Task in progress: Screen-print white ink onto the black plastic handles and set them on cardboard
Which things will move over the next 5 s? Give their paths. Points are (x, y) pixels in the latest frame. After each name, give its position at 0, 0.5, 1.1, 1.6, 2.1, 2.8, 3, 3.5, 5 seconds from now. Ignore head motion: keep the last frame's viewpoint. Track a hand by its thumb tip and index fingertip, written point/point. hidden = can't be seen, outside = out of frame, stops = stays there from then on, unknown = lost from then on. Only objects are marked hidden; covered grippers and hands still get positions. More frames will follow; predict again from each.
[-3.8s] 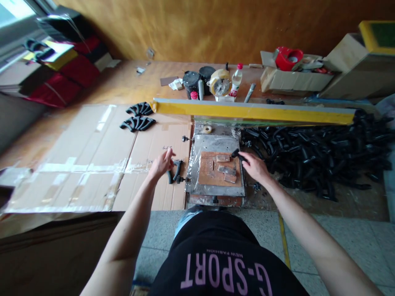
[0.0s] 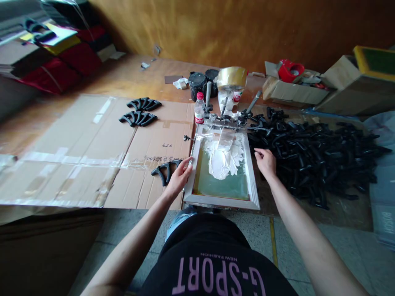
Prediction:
screen-printing frame: (222, 166) (219, 165) (222, 167) (250, 116) (250, 116) (250, 116) (239, 144) (218, 166) (239, 116)
ink-covered squeegee: (226, 140) (217, 168) (222, 136) hidden hidden hidden (233, 115) (221, 151) hidden
black plastic handle: hidden hidden hidden (222, 166) (145, 183) (153, 177) (156, 175) stops
black plastic handle: hidden hidden hidden hidden (272, 170) (221, 167) (221, 166) hidden (206, 175)
left hand: (192, 165)/(192, 159) (194, 170)/(192, 163) (192, 163)/(191, 156) (200, 140)/(204, 142) (152, 179)/(156, 184) (183, 114)/(192, 119) (180, 128)/(195, 131) (196, 169)/(193, 163) (214, 175)/(218, 180)
right hand: (253, 152)/(251, 147) (226, 172)/(223, 173) (225, 140)/(226, 126) (226, 167)/(228, 168) (270, 168)/(264, 167) (226, 169)/(218, 166) (232, 169)/(228, 165) (221, 156)/(220, 155) (213, 176)/(214, 175)

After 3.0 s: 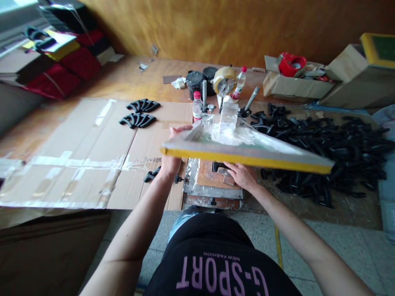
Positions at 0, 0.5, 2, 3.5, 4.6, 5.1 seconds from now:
screen-printing frame: (235, 145) (218, 165) (238, 114) stops
ink-covered squeegee: (229, 114) (217, 151) hidden hidden (206, 106) (206, 106)
black plastic handle: (152, 175) (152, 175) (152, 175) (147, 175) (140, 171) (139, 171)
black plastic handle: (220, 166) hidden (207, 175) (136, 183) (129, 179) (129, 177)
left hand: (175, 129)/(191, 132) (195, 169)/(193, 163) (213, 175)/(217, 180) (162, 181)/(159, 175) (159, 183)/(160, 177) (162, 184)/(159, 176)
right hand: (232, 168)/(228, 164) (220, 156)/(219, 155) (212, 176)/(214, 175) (214, 169)/(209, 168) (173, 171)/(174, 170) (173, 171)/(174, 169)

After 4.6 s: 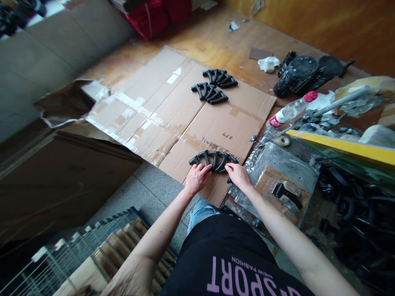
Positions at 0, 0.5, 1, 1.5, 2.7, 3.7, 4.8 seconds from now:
screen-printing frame: (349, 144) (349, 144) (349, 144) (349, 144) (277, 190) (275, 188) (309, 137)
ink-covered squeegee: (378, 137) (378, 137) (378, 137) (378, 137) (378, 137) (336, 192) hidden
black plastic handle: (230, 161) (231, 161) (225, 158) (212, 115) (224, 122) stops
black plastic handle: (222, 161) (222, 161) (218, 156) (207, 111) (220, 119) stops
black plastic handle: (215, 160) (215, 160) (211, 152) (201, 107) (215, 117) stops
black plastic handle: (207, 158) (207, 157) (203, 148) (195, 103) (209, 115) stops
black plastic handle: (196, 161) (197, 160) (194, 151) (187, 104) (204, 115) stops
left hand: (211, 173)/(212, 165) (213, 176)/(212, 165) (216, 166)/(213, 157) (205, 121)/(203, 111) (265, 191)/(256, 173) (269, 191)/(256, 170) unknown
right hand: (226, 166)/(225, 165) (227, 168)/(226, 164) (219, 167)/(219, 158) (210, 181)/(207, 167) (324, 181)/(343, 166) (309, 187)/(313, 173) (338, 227)/(342, 232)

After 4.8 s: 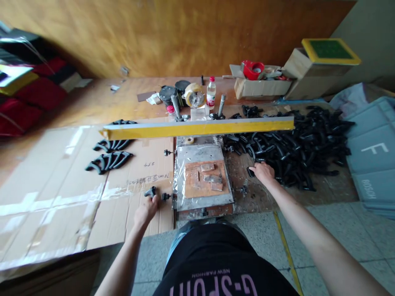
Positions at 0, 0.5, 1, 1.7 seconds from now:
screen-printing frame: (199, 128) (199, 128) (211, 174) (208, 172)
ink-covered squeegee: hidden hidden (200, 148) (199, 173)
black plastic handle: (254, 170) (205, 173) hidden hidden
right hand: (252, 167)/(257, 167) (208, 176)/(201, 174) unknown

